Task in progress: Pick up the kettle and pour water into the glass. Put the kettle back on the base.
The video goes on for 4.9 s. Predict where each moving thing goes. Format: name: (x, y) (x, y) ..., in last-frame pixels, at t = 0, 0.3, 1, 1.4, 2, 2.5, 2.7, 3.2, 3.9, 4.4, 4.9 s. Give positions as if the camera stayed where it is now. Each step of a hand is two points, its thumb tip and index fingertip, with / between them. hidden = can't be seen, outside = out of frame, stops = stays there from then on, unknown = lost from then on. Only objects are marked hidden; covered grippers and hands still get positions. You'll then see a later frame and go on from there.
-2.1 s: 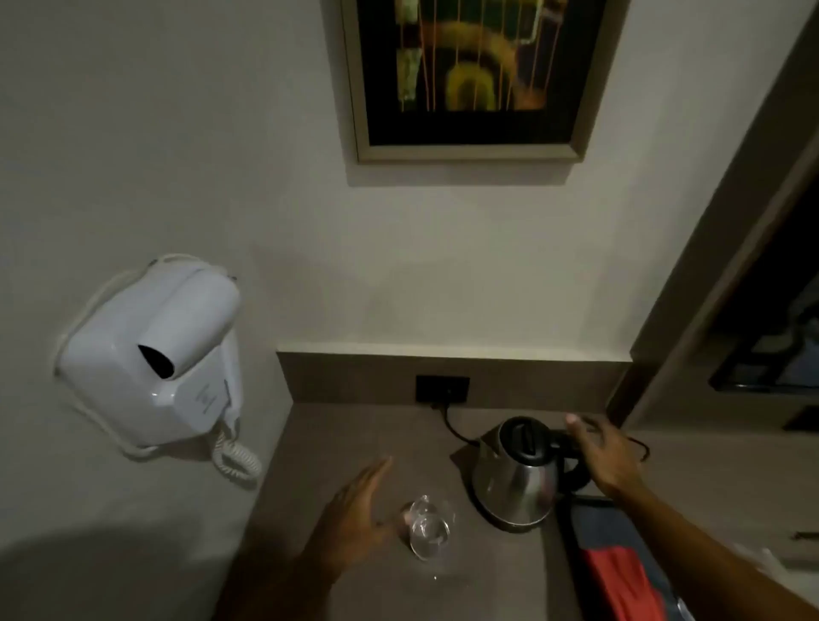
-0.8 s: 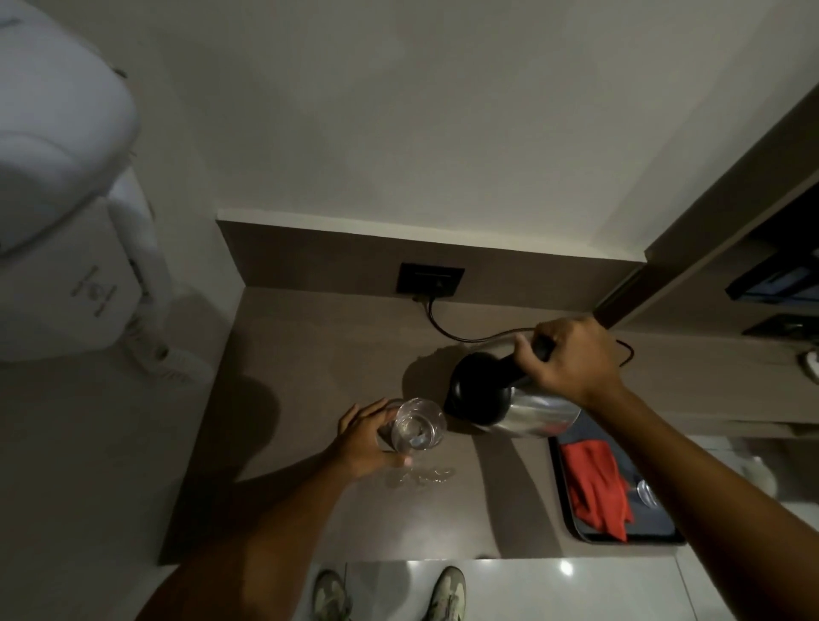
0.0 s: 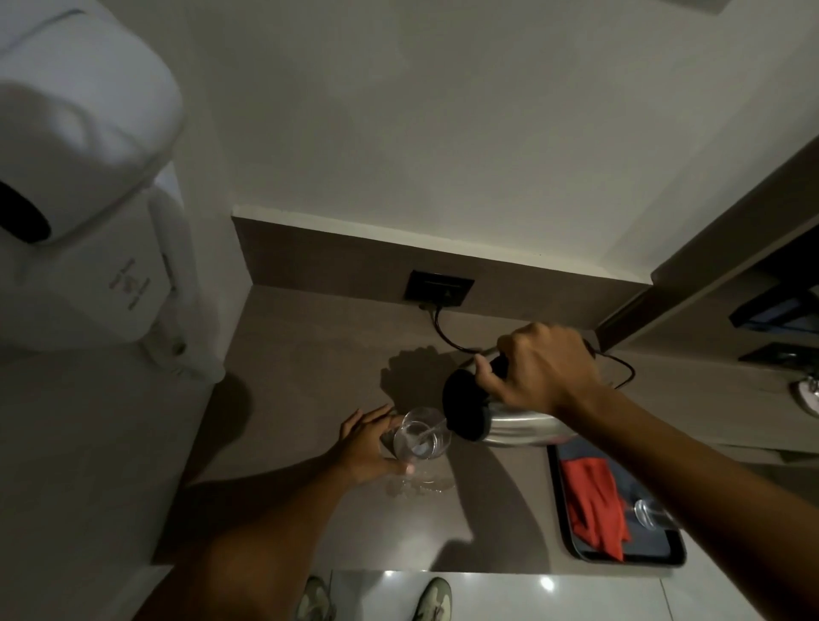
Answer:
stainless steel electric kettle: (512, 410) (518, 410) (530, 409) (529, 407) (530, 408) (522, 410) (514, 418) (535, 389) (524, 386) stops
red cloth: (595, 505) (595, 505) (595, 505) (595, 505) (595, 505) (595, 505) (595, 505) (595, 505) (595, 505) (595, 505) (592, 482)
left hand: (415, 471)/(397, 410) (417, 470)/(399, 410) (416, 471)/(399, 411) (415, 469)/(397, 409) (416, 470)/(398, 412) (416, 468)/(397, 411) (416, 468)/(399, 411) (417, 471)/(417, 417) (417, 471)/(410, 412) stops
right hand: (476, 352)/(522, 374) (472, 346)/(520, 366) (468, 335)/(521, 352) (465, 330)/(515, 350) (455, 330)/(503, 349) (457, 328)/(503, 349) (482, 342)/(521, 372) (604, 350)/(594, 375) (600, 358)/(585, 380) (616, 369)/(619, 363) (582, 493)/(593, 469)

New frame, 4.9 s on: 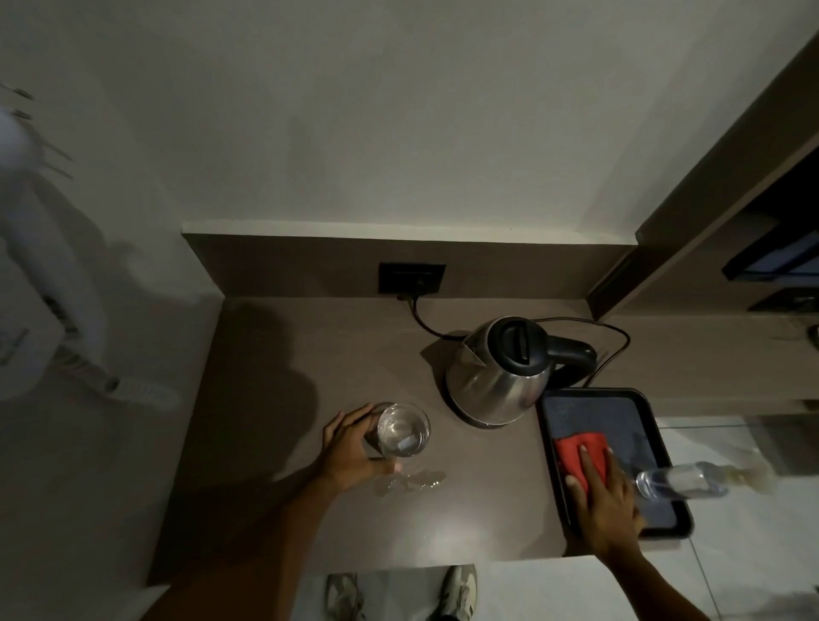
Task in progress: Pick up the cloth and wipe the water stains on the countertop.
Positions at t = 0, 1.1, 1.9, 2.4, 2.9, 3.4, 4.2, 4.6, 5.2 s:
red cloth: (585, 461) (472, 464) (348, 473) (472, 463) (340, 480) (476, 465) (457, 470) (423, 499) (392, 509)
left hand: (401, 470)/(387, 408) (324, 527)/(303, 464) (307, 529)/(303, 465) stops
right hand: (572, 475)/(587, 447) (451, 482)/(474, 459) (334, 521)/(346, 473) (445, 503)/(471, 462) (326, 533)/(337, 478) (448, 504)/(473, 463) (453, 514)/(459, 468) (377, 565)/(416, 502) (388, 567)/(391, 508)

